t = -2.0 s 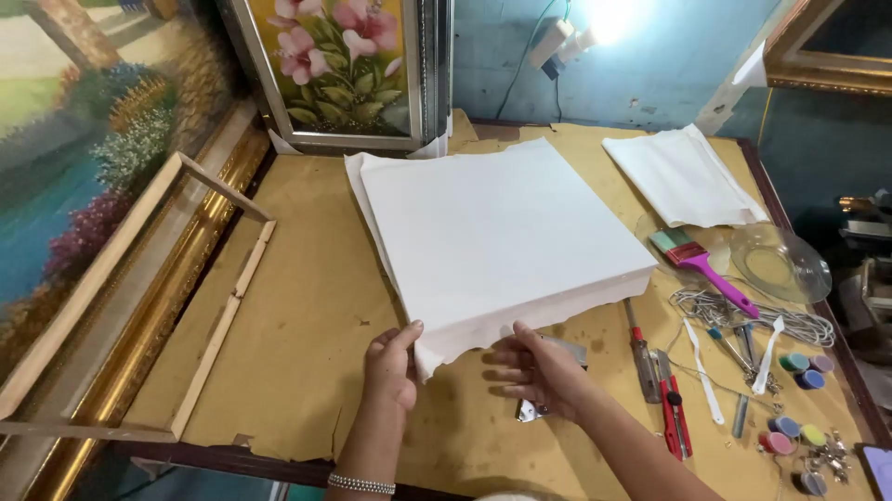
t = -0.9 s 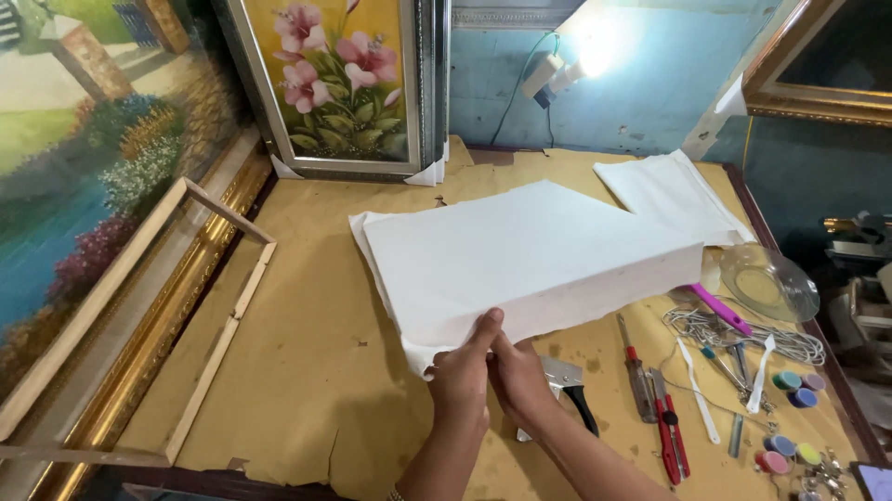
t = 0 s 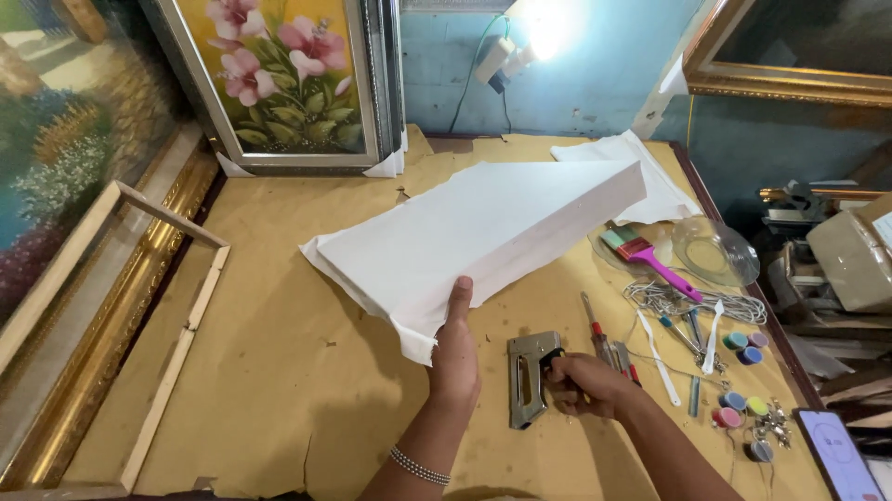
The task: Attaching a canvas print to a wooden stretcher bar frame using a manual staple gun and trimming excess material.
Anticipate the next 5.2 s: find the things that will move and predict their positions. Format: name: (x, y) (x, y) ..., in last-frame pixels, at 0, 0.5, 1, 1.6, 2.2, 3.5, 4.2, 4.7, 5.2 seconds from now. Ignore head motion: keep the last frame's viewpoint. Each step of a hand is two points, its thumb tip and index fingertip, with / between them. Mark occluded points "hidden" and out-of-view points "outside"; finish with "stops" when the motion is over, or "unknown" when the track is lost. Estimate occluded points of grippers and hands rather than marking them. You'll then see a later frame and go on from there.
white canvas on stretcher frame: (467, 242) (467, 237) (466, 238) (472, 232) (483, 230) stops
metal staple gun: (535, 376) (555, 309) (513, 309) (529, 359) (522, 375) (519, 373) (512, 324) (509, 330) (532, 358)
left hand: (460, 279)/(444, 269) (469, 276)/(439, 264) (465, 279)/(455, 266) (456, 295)/(440, 283) (425, 317)/(483, 275) (446, 287)/(440, 282) (463, 296)/(459, 279) (460, 300)/(457, 283) (456, 299)/(463, 294)
right hand: (557, 384)/(573, 373) (557, 314)/(536, 309) (514, 277)/(517, 345) (507, 388)/(539, 367) (520, 251)/(497, 250) (505, 385)/(516, 365) (507, 327)/(515, 362) (511, 288)/(516, 360) (527, 379)/(537, 378)

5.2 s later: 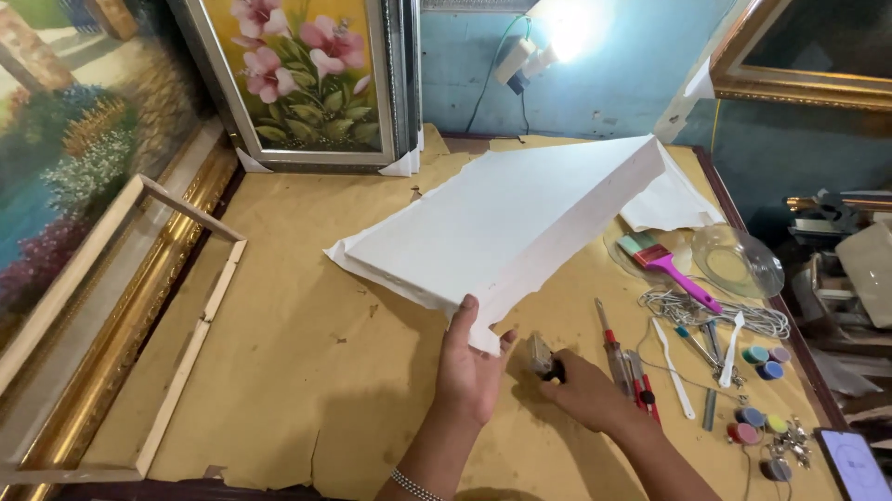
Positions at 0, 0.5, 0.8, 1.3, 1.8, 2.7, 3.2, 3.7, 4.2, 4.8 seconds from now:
white canvas on stretcher frame: (495, 227) (493, 229) (488, 233) (491, 229) (493, 224) (494, 221) (481, 217) (476, 221) (478, 224) (482, 217)
metal staple gun: (545, 362) (546, 388) stops
screwdriver with red and clear handle: (613, 348) (613, 348) (613, 348) (613, 348) (613, 348) (608, 318) (644, 192) (579, 223) (550, 247) (603, 269)
left hand: (471, 299)/(477, 294) (474, 299)/(488, 291) (477, 296)/(492, 291) (483, 300)/(494, 290) (501, 295)/(490, 283) (521, 284)/(497, 271) (518, 288)/(518, 285) (508, 287)/(506, 285) (503, 279)/(467, 280) (481, 267)/(487, 261)
right hand: (539, 382)/(549, 382) (515, 300)/(512, 282) (501, 297)/(498, 290) (503, 303)/(505, 301) (587, 306)/(588, 305) (592, 339)/(615, 349) (579, 236)/(583, 245) (550, 275)/(557, 277) (547, 293)/(538, 267) (549, 275)/(575, 258)

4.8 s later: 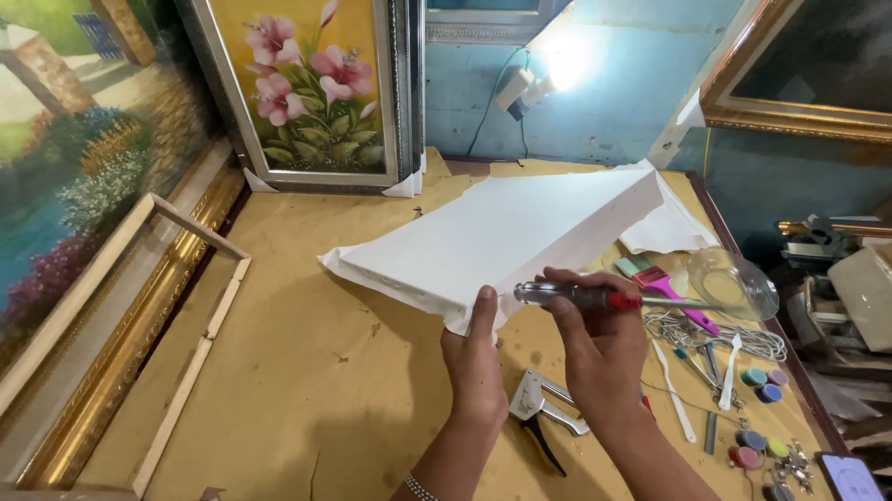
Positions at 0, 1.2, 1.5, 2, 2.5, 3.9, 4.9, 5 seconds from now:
white canvas on stretcher frame: (488, 242) (500, 234) (504, 246) (490, 243) (510, 240) (471, 248) (479, 247) (486, 247)
screwdriver with red and clear handle: (613, 299) (633, 280) (665, 311) (613, 343) hidden (627, 379) stops
left hand: (487, 291)/(492, 284) (493, 268)/(501, 270) (484, 261)/(491, 275) (478, 291)/(464, 278) (467, 299)/(487, 286) (563, 316)/(560, 294) (546, 312)/(549, 304) (536, 307)/(544, 315)
right hand: (554, 299)/(579, 283) (564, 279)/(589, 270) (539, 270)/(562, 259) (600, 358)/(611, 359) (582, 326)/(549, 345) (589, 333)/(611, 310) (568, 330)/(568, 325) (562, 339)/(558, 316)

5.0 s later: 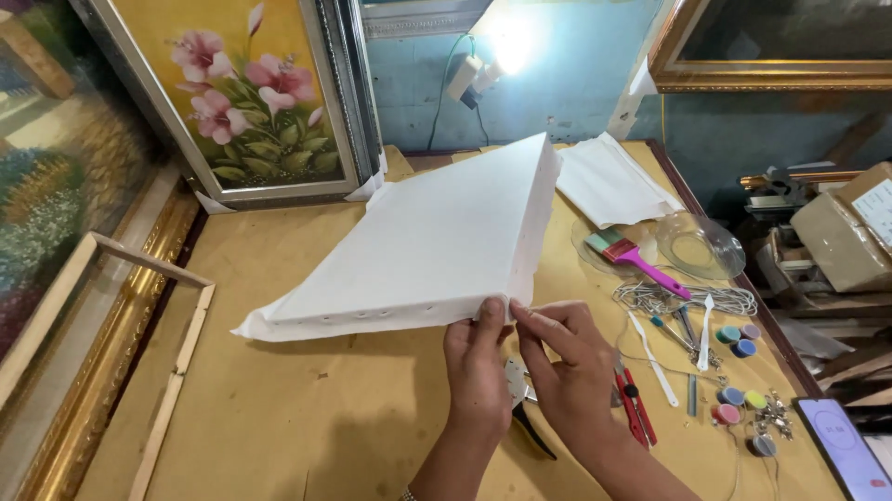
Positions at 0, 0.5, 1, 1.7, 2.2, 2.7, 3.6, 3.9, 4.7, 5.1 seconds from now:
white canvas on stretcher frame: (435, 244) (436, 252) (433, 251) (421, 248) (423, 245) (430, 254) (459, 302) (440, 311) (407, 326) (469, 330)
metal staple gun: (523, 394) (522, 392) (539, 373) (522, 324) (519, 322) (525, 378) (516, 418) stops
left hand: (493, 299)/(503, 305) (493, 303)/(490, 308) (488, 308)/(465, 293) (467, 304)/(481, 295) (449, 310)/(452, 300) (455, 328)/(459, 339) (350, 403)/(324, 358) (289, 403)/(297, 391) (329, 378)/(367, 353) (352, 366)/(404, 346)
right hand: (523, 327)/(514, 305) (519, 381)/(528, 371) (533, 379)/(531, 371) (521, 308)/(532, 348) (506, 303)/(527, 348) (523, 394)/(533, 392) (576, 298)/(562, 295) (575, 314)/(559, 336) (550, 376)/(526, 349) (575, 346)/(556, 325)

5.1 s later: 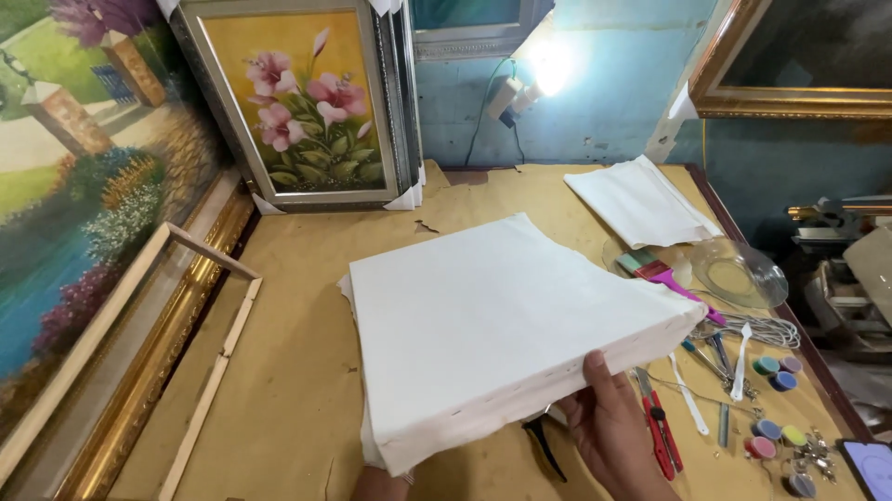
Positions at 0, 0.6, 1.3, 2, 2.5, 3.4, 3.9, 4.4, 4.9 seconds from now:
white canvas on stretcher frame: (495, 331) (393, 341) (397, 315) (379, 318) (388, 305) (406, 302) (408, 307) (420, 311) (416, 306)
metal staple gun: (544, 427) (544, 427) (544, 427) (544, 427) (544, 427) (544, 427) (527, 412) (554, 391) (513, 333)
left hand: (385, 354)/(433, 342) (302, 403)/(351, 370) (460, 374)/(474, 366) (449, 353)/(458, 338) (448, 337)/(448, 312) (465, 361)/(470, 325) (468, 318)/(460, 308) (484, 314)/(473, 304) (476, 309)/(472, 291)
right hand: (597, 354)/(580, 335) (543, 338)/(562, 307) (487, 321)/(454, 364) (541, 323)/(524, 340) (575, 328)/(559, 316) (466, 334)/(472, 309) (512, 413)/(539, 397) (571, 424)/(575, 418) (506, 340)/(531, 358)

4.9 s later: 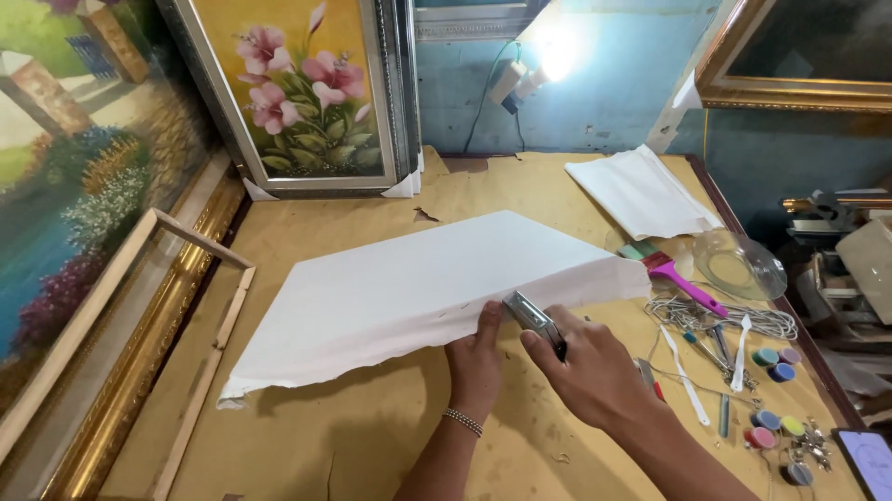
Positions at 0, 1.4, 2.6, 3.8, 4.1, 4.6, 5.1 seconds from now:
white canvas on stretcher frame: (429, 296) (383, 283) (391, 289) (385, 287) (374, 278) (365, 281) (376, 282)
metal staple gun: (535, 326) (536, 406) (540, 393) (549, 315) (569, 378) (558, 385) (558, 389)
left hand: (494, 301)/(487, 281) (465, 336)/(483, 322) (505, 300)/(488, 285) (508, 292)/(493, 288) (481, 282)/(466, 274) (484, 290)/(477, 279) (500, 278)/(476, 276)
right hand: (526, 332)/(550, 351) (509, 294)/(501, 316) (510, 429)/(556, 393) (536, 317)/(545, 342) (572, 333)/(563, 383) (516, 409)/(533, 361) (514, 302)/(513, 303)

